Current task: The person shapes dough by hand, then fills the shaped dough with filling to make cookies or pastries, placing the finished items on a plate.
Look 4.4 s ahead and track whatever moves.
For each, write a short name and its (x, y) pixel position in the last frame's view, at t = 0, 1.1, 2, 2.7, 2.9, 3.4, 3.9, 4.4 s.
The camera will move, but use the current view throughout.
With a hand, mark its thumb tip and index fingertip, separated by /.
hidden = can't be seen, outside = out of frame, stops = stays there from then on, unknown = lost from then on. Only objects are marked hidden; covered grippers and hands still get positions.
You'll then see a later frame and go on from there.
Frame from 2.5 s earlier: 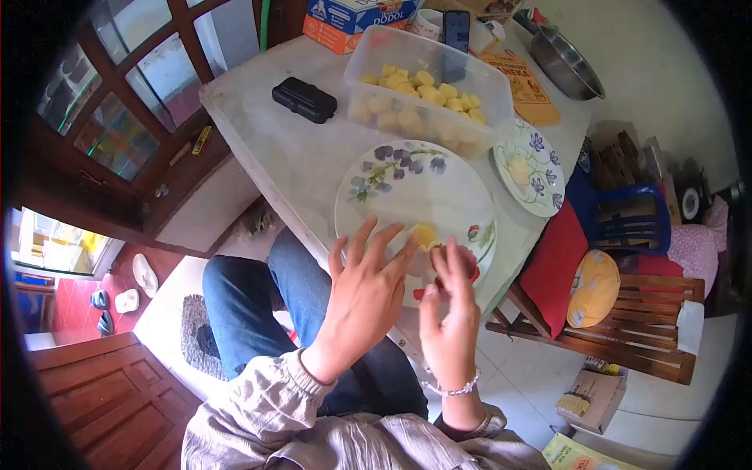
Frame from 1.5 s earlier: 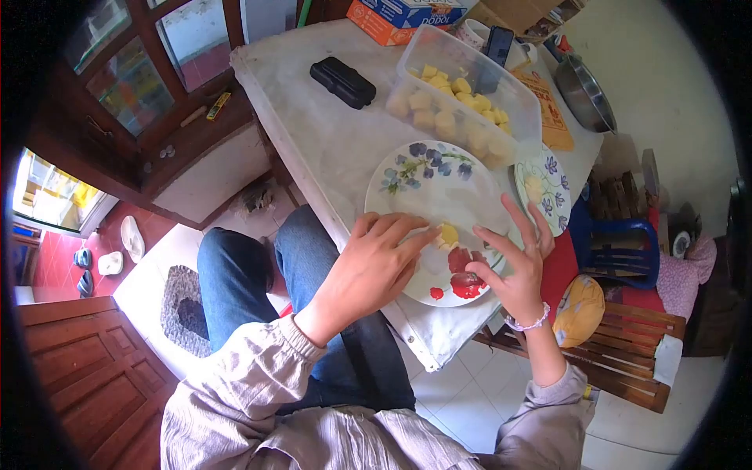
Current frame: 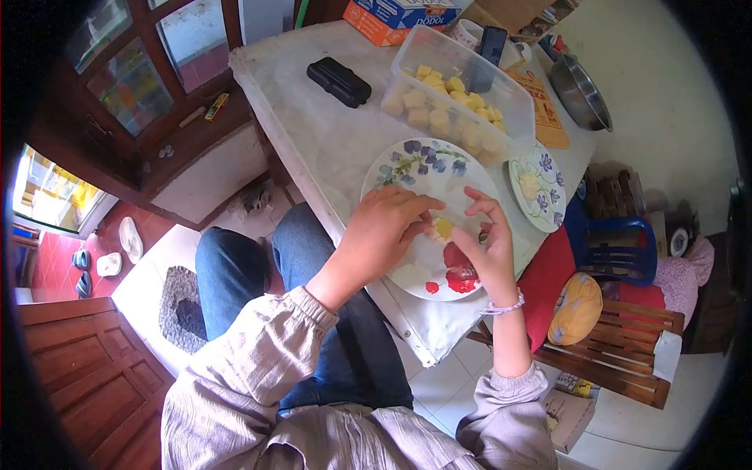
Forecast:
dough cup with yellow filling: (441, 228) (446, 229) (450, 228) (450, 230) (450, 230) (447, 218) (458, 211) (445, 226)
left hand: (426, 234)/(437, 208) (445, 243)/(459, 193) (453, 245)/(465, 204) (452, 251)/(455, 204) (451, 243)/(457, 205) (461, 229)/(448, 192) (470, 220)/(460, 188) (436, 243)/(460, 214)
right hand: (448, 239)/(467, 215) (465, 233)/(474, 216) (462, 238)/(466, 222) (491, 210)/(496, 206) (475, 241)/(474, 234) (481, 249)/(481, 227) (495, 225)/(474, 208) (461, 250)/(470, 218)

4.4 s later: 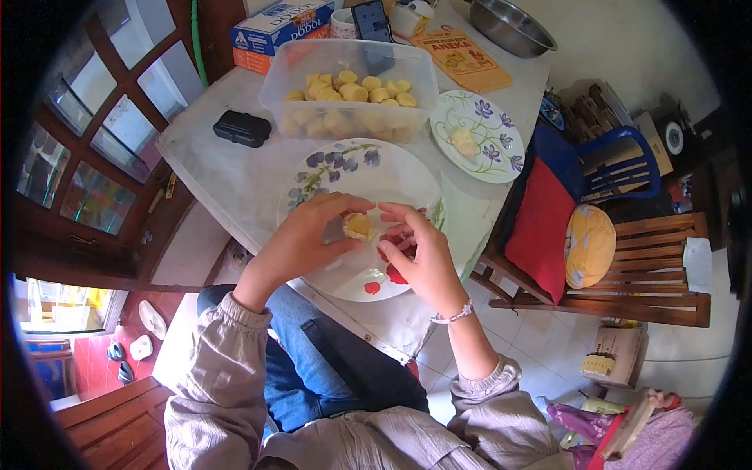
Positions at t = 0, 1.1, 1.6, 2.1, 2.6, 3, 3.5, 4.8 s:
dough cup with yellow filling: (358, 226) (358, 226) (354, 229) (353, 234) (351, 227) (353, 241) (351, 232) (344, 231)
left hand: (356, 245)/(369, 208) (358, 245)/(356, 201) (357, 244)/(360, 196) (358, 247)/(352, 224) (356, 239)/(349, 215) (351, 256)/(369, 223) (351, 250)/(362, 217) (333, 239)/(353, 211)
right hand: (386, 242)/(384, 207) (426, 245)/(400, 220) (406, 252)/(396, 216) (361, 301)/(390, 219) (340, 303)/(378, 216) (396, 252)/(418, 206) (362, 280)/(406, 222) (358, 269)/(393, 211)

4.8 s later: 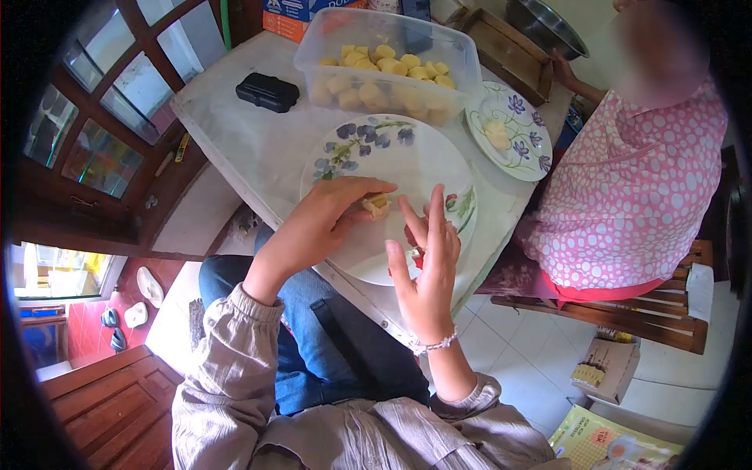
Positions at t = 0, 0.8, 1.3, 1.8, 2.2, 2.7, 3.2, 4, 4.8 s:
dough cup with yellow filling: (376, 206) (368, 204) (372, 212) (362, 208) (380, 235) (385, 225) (391, 231) (386, 228) (385, 236)
left hand: (363, 213)/(388, 185) (368, 222)/(365, 184) (372, 235)/(376, 192) (360, 235)/(386, 188) (393, 273)/(390, 211) (393, 241)/(382, 202) (394, 249)/(385, 202) (383, 245)/(377, 210) (383, 260)/(378, 208)
right hand: (388, 247)/(433, 189) (394, 220)/(386, 168) (393, 217)/(392, 181) (410, 227)/(406, 200) (390, 252)/(401, 213) (407, 222)/(401, 209) (405, 222)/(406, 207) (389, 244)/(394, 210) (384, 246)/(386, 217)

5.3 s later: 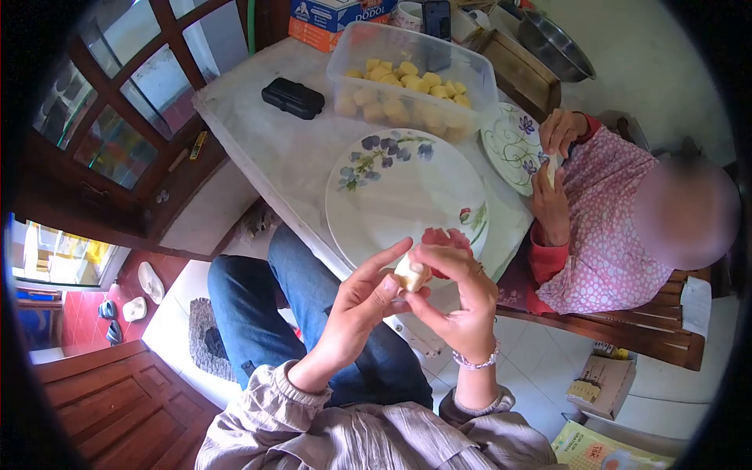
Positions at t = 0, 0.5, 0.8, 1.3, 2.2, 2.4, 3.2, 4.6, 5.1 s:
dough cup with yellow filling: (411, 273) (414, 286) (417, 292) (408, 306) (408, 297) (413, 301) (404, 307) (417, 281) (414, 280)
left hand: (391, 274)/(409, 243) (404, 305)/(413, 258) (409, 316)/(413, 256) (398, 317)/(420, 278) (398, 311)/(424, 266) (409, 317)/(422, 273) (401, 325)/(416, 273) (411, 284)/(428, 262) (408, 287)/(424, 255)
right hand: (412, 287)/(417, 250) (416, 337)/(416, 303) (451, 292)/(440, 259) (421, 302)/(418, 288) (416, 359)/(419, 297) (442, 315)/(434, 284) (411, 326)/(414, 314) (422, 306)/(428, 292) (462, 332)/(427, 273)

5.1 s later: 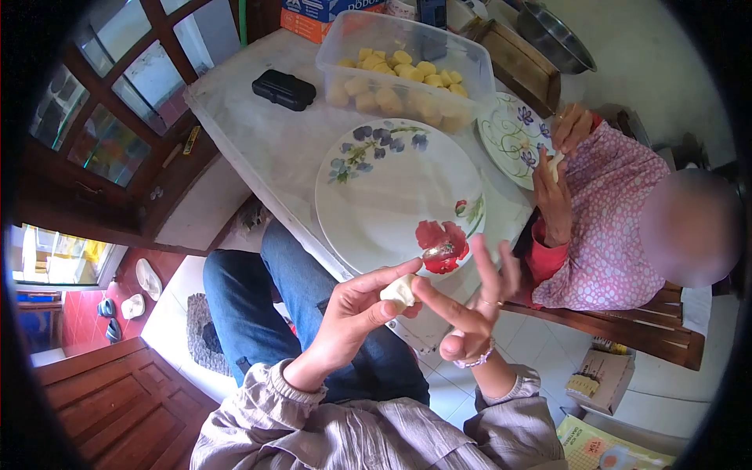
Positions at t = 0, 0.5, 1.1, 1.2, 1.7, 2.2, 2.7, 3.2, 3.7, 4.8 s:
dough cup with yellow filling: (401, 293) (404, 302) (389, 280) (388, 274) (425, 249) (439, 258) (428, 244) (397, 245) (417, 225) (409, 234)
left hand: (392, 305)/(414, 263) (398, 317)/(420, 266) (400, 277)/(400, 262) (397, 272)/(402, 259) (412, 289)/(388, 223) (443, 315)/(438, 239) (418, 248)/(417, 211) (390, 239)/(397, 207) (427, 236)/(418, 187) (430, 242)/(419, 241)
right hand: (447, 349)/(414, 285) (424, 378)/(408, 314) (401, 302)/(410, 264) (399, 299)/(404, 261) (439, 262)/(449, 212) (476, 253)/(441, 222) (431, 253)/(448, 205) (429, 272)/(440, 232) (435, 231)/(440, 194) (455, 247)/(464, 234)

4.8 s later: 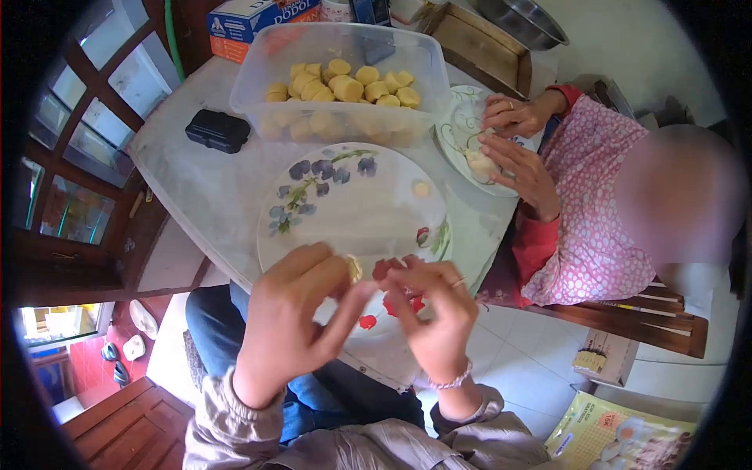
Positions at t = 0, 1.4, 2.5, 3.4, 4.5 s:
small pale dough piece: (422, 189) (422, 189) (383, 177) (366, 181) hidden
right hand: (399, 280)/(405, 268) (322, 364)/(322, 355) (380, 184)/(377, 188) (397, 216)/(395, 209) (432, 202)/(426, 179)

